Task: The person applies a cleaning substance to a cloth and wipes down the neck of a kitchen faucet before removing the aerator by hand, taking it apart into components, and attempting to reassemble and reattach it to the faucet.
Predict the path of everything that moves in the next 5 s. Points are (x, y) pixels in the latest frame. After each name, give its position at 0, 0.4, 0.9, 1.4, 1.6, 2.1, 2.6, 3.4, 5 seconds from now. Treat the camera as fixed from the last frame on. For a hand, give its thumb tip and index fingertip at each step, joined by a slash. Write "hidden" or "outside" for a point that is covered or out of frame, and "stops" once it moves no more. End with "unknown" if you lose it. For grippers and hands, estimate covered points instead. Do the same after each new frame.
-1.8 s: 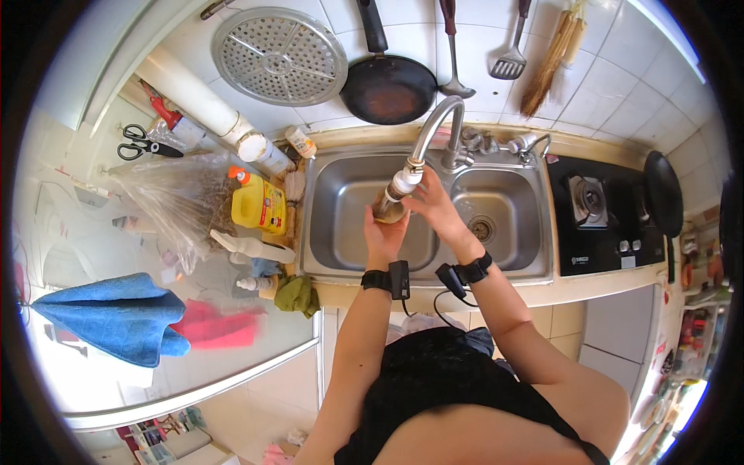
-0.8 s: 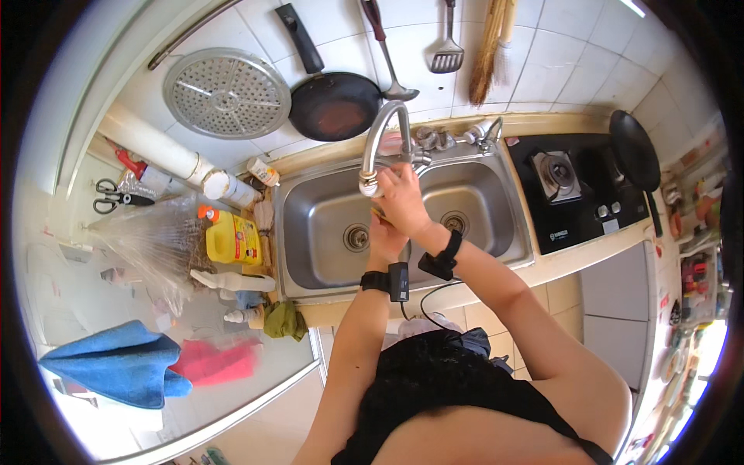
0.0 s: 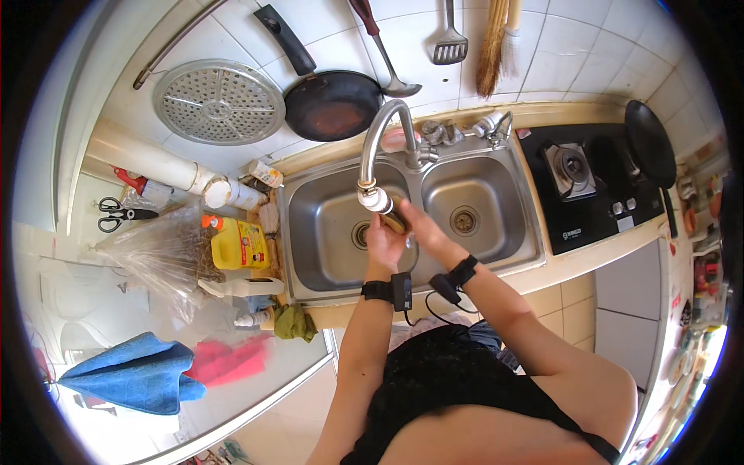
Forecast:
yellowish-brown cleaning cloth: (394, 221) (394, 214) (372, 161) (406, 179) (415, 185) (433, 195) (419, 157) (397, 215) hidden
left hand: (374, 209)/(392, 199) (373, 201)/(387, 193) (369, 173)/(357, 140) (419, 131)/(407, 119) (402, 139)/(399, 138) (432, 190)/(429, 183) (417, 162)/(397, 144) (386, 210)/(393, 196) (402, 246)/(410, 239)
right hand: (407, 199)/(395, 204) (425, 173)/(421, 173) (433, 204)/(427, 201) (445, 226)/(440, 224) (442, 239)/(436, 236) (464, 242)/(458, 240) (492, 258)/(487, 255) (460, 229)/(455, 227) (427, 141)/(427, 133)

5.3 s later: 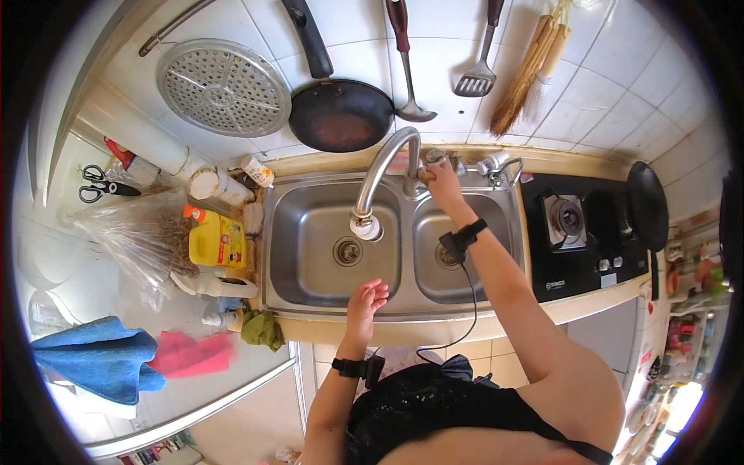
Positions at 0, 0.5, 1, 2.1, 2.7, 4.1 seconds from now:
yellowish-brown cleaning cloth: (427, 176) (432, 193) (438, 209) (414, 184) (407, 200) hidden
left hand: (372, 288)/(379, 281) (368, 294)/(374, 286) (350, 300)/(354, 291) (363, 309)/(368, 301) (358, 312)/(363, 304) (347, 298)/(353, 290)
right hand: (429, 178)/(427, 169) (410, 189)/(404, 177) (428, 214)/(432, 207) (414, 197)/(409, 178) (402, 218)/(401, 211) (449, 309)/(439, 306)

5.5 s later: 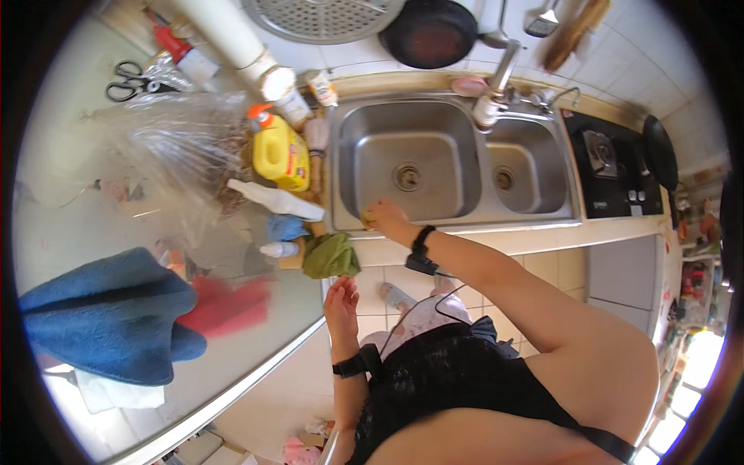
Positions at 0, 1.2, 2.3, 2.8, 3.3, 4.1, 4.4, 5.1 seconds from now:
yellowish-brown cleaning cloth: (369, 217) hidden (454, 157) (451, 147) (484, 167) (486, 228) stops
left hand: (340, 287)/(343, 276) (341, 268)/(346, 259) (342, 226)/(345, 214) (334, 236)/(336, 224) (367, 215)/(372, 205) (403, 204)/(406, 194) (414, 209)/(418, 198) (410, 221)/(414, 215)
right hand: (372, 228)/(364, 217) (471, 163)/(472, 160) (457, 148)/(452, 146) (453, 136)/(446, 144) (486, 160)/(482, 157) (495, 222)/(490, 216) (525, 155)/(523, 146) (512, 116)/(510, 115)

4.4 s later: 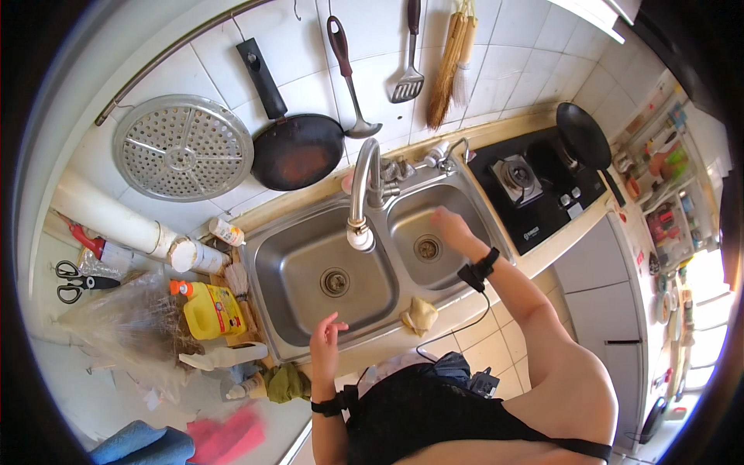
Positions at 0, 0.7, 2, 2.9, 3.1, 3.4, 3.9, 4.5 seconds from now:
white and brown faucet aerator: (360, 238) (360, 238) (355, 250) (361, 254) (361, 254) (360, 254) (356, 253) (358, 248)
white and clear faucet aerator with adapter: (437, 153) (428, 158) (330, 317) (330, 295) (330, 297) (330, 295) (338, 296) (360, 285)
left hand: (338, 328)/(339, 315) (339, 339)/(341, 331) (337, 304)/(330, 280) (325, 282)/(329, 251) (324, 283)/(330, 252) (324, 283)/(329, 250) (339, 272)/(339, 259) (350, 257)/(362, 248)
right hand: (436, 224)/(431, 214) (417, 179)/(416, 177) (356, 243)/(353, 235) (373, 257)/(358, 235) (373, 258)/(359, 237) (371, 260)/(358, 237) (362, 267)/(358, 237) (354, 226)/(356, 218)

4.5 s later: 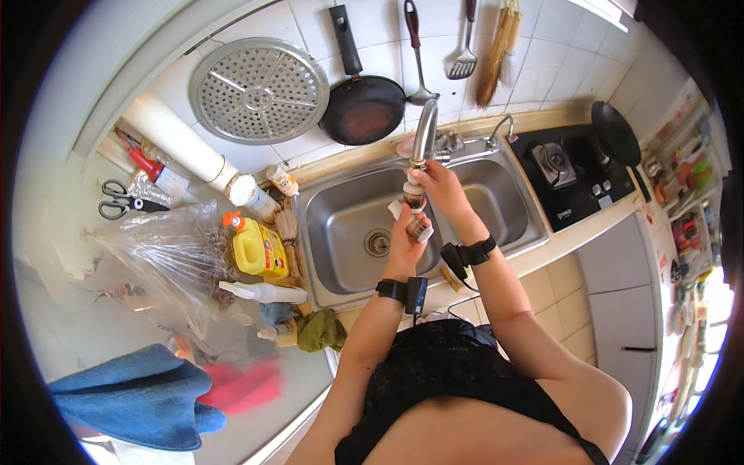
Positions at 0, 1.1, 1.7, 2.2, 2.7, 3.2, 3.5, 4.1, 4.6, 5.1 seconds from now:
white and brown faucet aerator: (414, 193) (416, 184) (420, 186) (419, 186) (421, 185) (422, 182) (419, 183) (403, 178) (405, 179) (399, 198)
white and clear faucet aerator with adapter: (414, 223) (412, 222) (422, 224) (418, 225) (417, 222) (393, 189) (395, 186) (400, 155) stops
left hand: (403, 205)/(414, 199) (402, 203)/(410, 198) (402, 197)/(424, 196) (406, 203)/(420, 199) (404, 199)/(416, 198) (412, 187)/(401, 179) (413, 184)/(404, 175) (419, 164)/(410, 156) stops

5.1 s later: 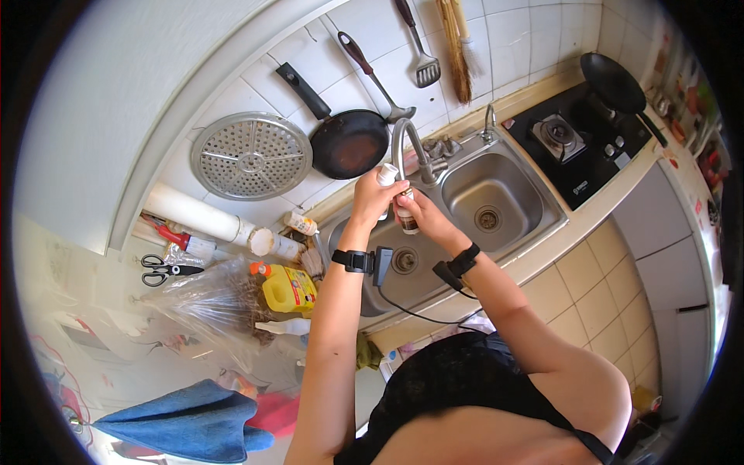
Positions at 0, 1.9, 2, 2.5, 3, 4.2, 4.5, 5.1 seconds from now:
white and brown faucet aerator: (407, 215) (408, 195) (408, 194) (410, 212) (408, 208) (403, 208) stops
white and clear faucet aerator with adapter: (386, 178) (389, 174) (389, 173) (386, 182) (406, 246) (428, 238) (412, 242) (404, 268)
left hand: (407, 180)/(399, 179) (410, 179)/(402, 177) (408, 178)/(400, 176) (408, 181)/(403, 178) (407, 225)/(408, 219) (419, 218)/(427, 214) (427, 246)/(381, 226) (421, 267)/(407, 248)
right hand: (402, 196)/(398, 200) (400, 204)/(408, 189) (400, 204)/(408, 186) (402, 200)/(403, 192) (405, 200)/(413, 192) (417, 194)/(413, 186) (420, 222)/(428, 208) (400, 283)/(396, 267)

